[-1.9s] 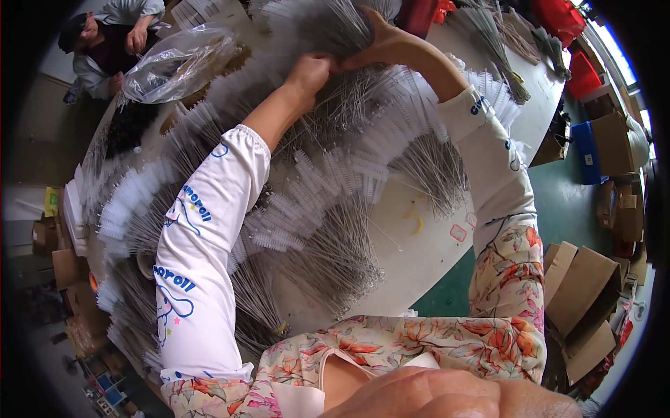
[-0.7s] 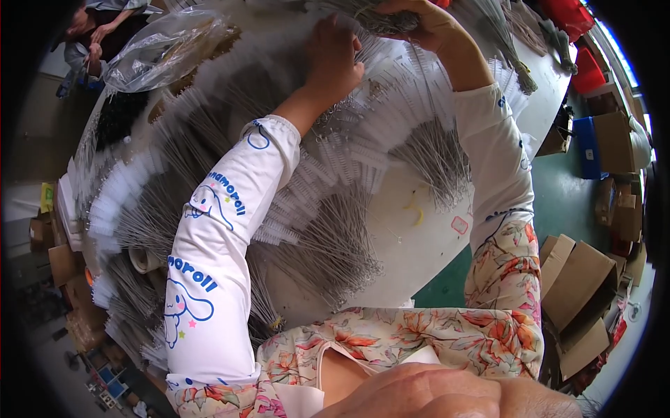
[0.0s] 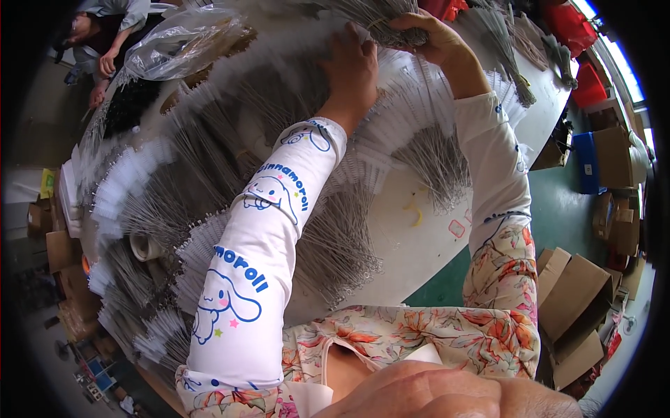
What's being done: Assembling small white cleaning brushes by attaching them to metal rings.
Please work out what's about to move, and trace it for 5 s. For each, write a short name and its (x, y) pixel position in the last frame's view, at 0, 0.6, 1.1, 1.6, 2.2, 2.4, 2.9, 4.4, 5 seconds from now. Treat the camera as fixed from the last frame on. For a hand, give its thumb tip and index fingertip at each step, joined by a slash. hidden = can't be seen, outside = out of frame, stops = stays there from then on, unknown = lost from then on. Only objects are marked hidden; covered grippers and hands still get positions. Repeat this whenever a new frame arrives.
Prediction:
large bundle of white brushes: (372, 16) outside outside outside (358, 20) (338, 29) (340, 36) stops
large bundle of white brushes: (351, 78) (335, 60) (330, 31) (271, 69) (269, 59) (238, 86) (245, 90) stops
left hand: (366, 69)/(366, 42) (358, 73)/(366, 48) (337, 65)/(341, 24) (282, 69)/(244, 54) (293, 62)/(232, 66) (251, 11)/(226, 36) unknown
right hand: (397, 21)/(386, 11) outside outside (347, 24)/(344, 5) (359, 64)/(356, 46) (391, 22)/outside (365, 351)/(336, 341) (338, 295)/(352, 304) (340, 302)/(352, 310)

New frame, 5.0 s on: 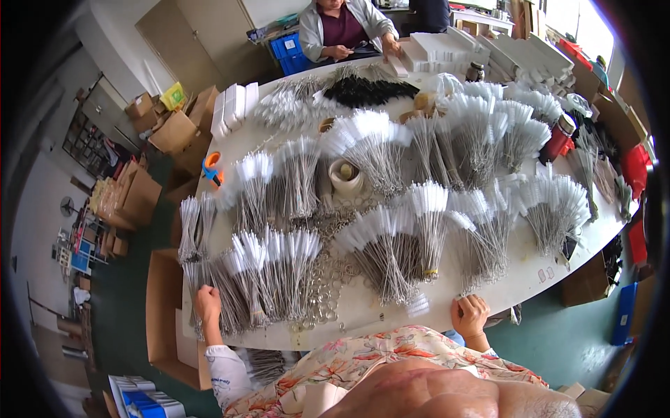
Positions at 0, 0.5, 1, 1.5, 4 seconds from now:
small bunch of thin white brushes: (199, 277) (197, 280) (194, 267) (214, 258) (307, 210)
left hand: (215, 289)/(212, 292) (208, 292)/(208, 295) (203, 278)/(204, 279) (217, 275)/(218, 273) (311, 244)/(329, 248)

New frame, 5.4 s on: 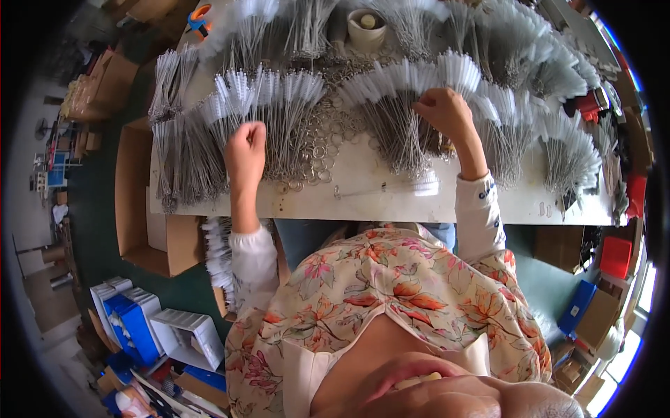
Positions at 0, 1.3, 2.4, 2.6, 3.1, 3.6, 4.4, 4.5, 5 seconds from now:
small bunch of thin white brushes: (253, 110) (220, 69) (386, 65) (410, 93) hidden hidden hidden hidden hidden
small bunch of white brushes: hidden (505, 95) (559, 94) (452, 123) (483, 184) (436, 210) (502, 229) (494, 224) (478, 223)
left hand: (262, 126)/(262, 129) (231, 88)/(228, 91) (408, 122)/(416, 105) (433, 123)/(437, 108) (459, 191)/(473, 175) (421, 201)/(421, 192) (339, 186)/(327, 183) (336, 188)/(326, 192) (320, 199)/(322, 200)
right hand: (418, 105)/(424, 104) (506, 115)/(509, 113) (539, 109)/(531, 101) (438, 133)/(427, 101) (509, 145)/(497, 142) (431, 199)/(429, 204) (469, 201)/(467, 201) (457, 195)/(456, 195) (437, 200)/(436, 199)

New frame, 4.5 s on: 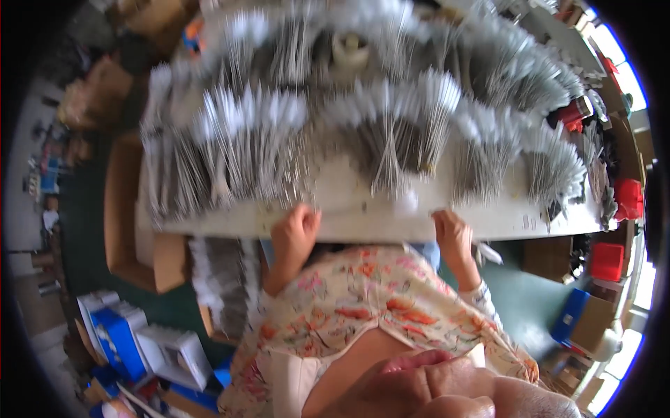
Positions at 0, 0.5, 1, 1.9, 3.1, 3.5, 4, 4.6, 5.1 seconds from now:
set of brushes on a metal ring: (387, 205) (381, 220) (407, 227) (329, 197) (337, 180) (336, 170) (354, 172) (352, 181) (337, 166)
small bunch of white brushes: (476, 246) (459, 246) (383, 225) (347, 177) (345, 168) (355, 171) (386, 168) (392, 169) (378, 182)
left hand: (319, 214)/(308, 218) (303, 225)/(304, 226) (316, 214)/(321, 208) (295, 175)/(298, 142) (303, 145)/(307, 113) (304, 134)/(320, 105) (315, 133)/(337, 105) (316, 135)/(339, 110) (307, 118)/(323, 116)
right hand: (439, 219)/(438, 219) (417, 225)/(416, 224) (347, 226)/(346, 225) (338, 140)/(327, 155) (336, 143)/(329, 150) (341, 139)/(333, 141) (357, 127)/(347, 116) (355, 142)/(352, 128) (348, 150)/(340, 146)

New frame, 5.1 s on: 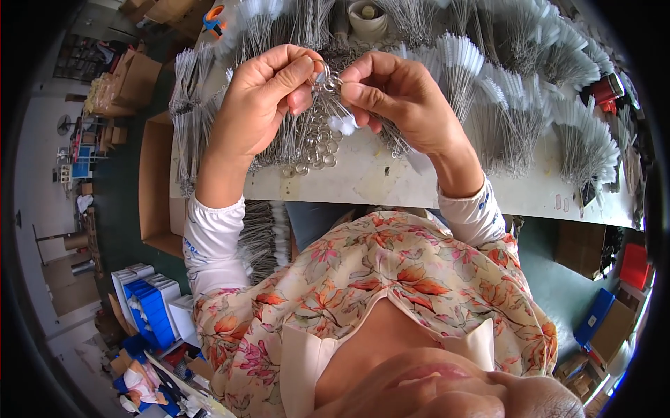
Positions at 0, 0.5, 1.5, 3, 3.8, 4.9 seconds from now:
set of brushes on a metal ring: (335, 104) (331, 130) (273, 211) hidden hidden hidden
small bunch of white brushes: (382, 123) (368, 134) hidden hidden hidden hidden
small bunch of white brushes: hidden hidden hidden (417, 1) (476, 7) hidden
a few white brushes: hidden hidden hidden (184, 42) outside (252, 32)
left hand: (307, 64)/(323, 62) (299, 85)/(314, 80) (277, 229)/(276, 227) (193, 42)/(197, 45) (299, 17)/(295, 20) (250, 57)/(268, 61)
right hand: (348, 91)/(343, 90) (332, 95)/(327, 92) (354, 146)/(356, 144) outside/(418, 3) (459, 20)/(465, 19) (564, 18)/(559, 19)

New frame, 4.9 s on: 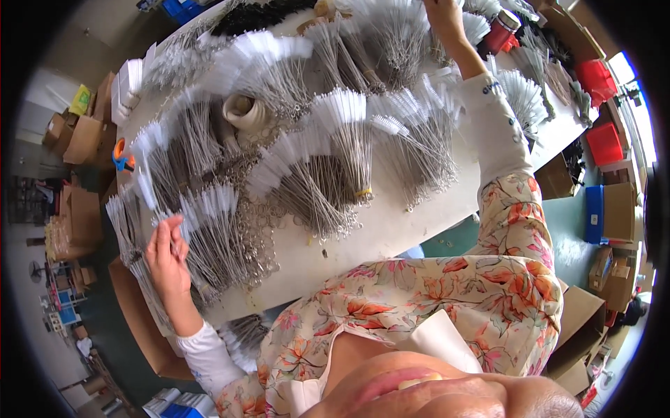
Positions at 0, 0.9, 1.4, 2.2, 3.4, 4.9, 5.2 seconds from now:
small bunch of white brushes: hidden (373, 196) (360, 272) (280, 256) (264, 269) (347, 241) (347, 241)
a few white brushes: (150, 199) (320, 251) hidden hidden hidden hidden hidden
metal ring: hidden hidden hidden (254, 238) (258, 254) (282, 269) (282, 269)
single white brush: hidden hidden hidden hidden hidden (439, 78) (429, 98)
left hand: (161, 224)/(176, 218) (333, 257)/(326, 242) (329, 283)/(326, 277) (238, 253)/(243, 246) (247, 273)/(241, 257) (162, 286)/(163, 291) (159, 289)/(161, 291)
right hand: outside (347, 207)/(351, 209) (344, 277)/(345, 281) (272, 261)/(270, 257) (258, 273)/(260, 270) (444, 93)/(443, 90) (438, 112)/(439, 109)

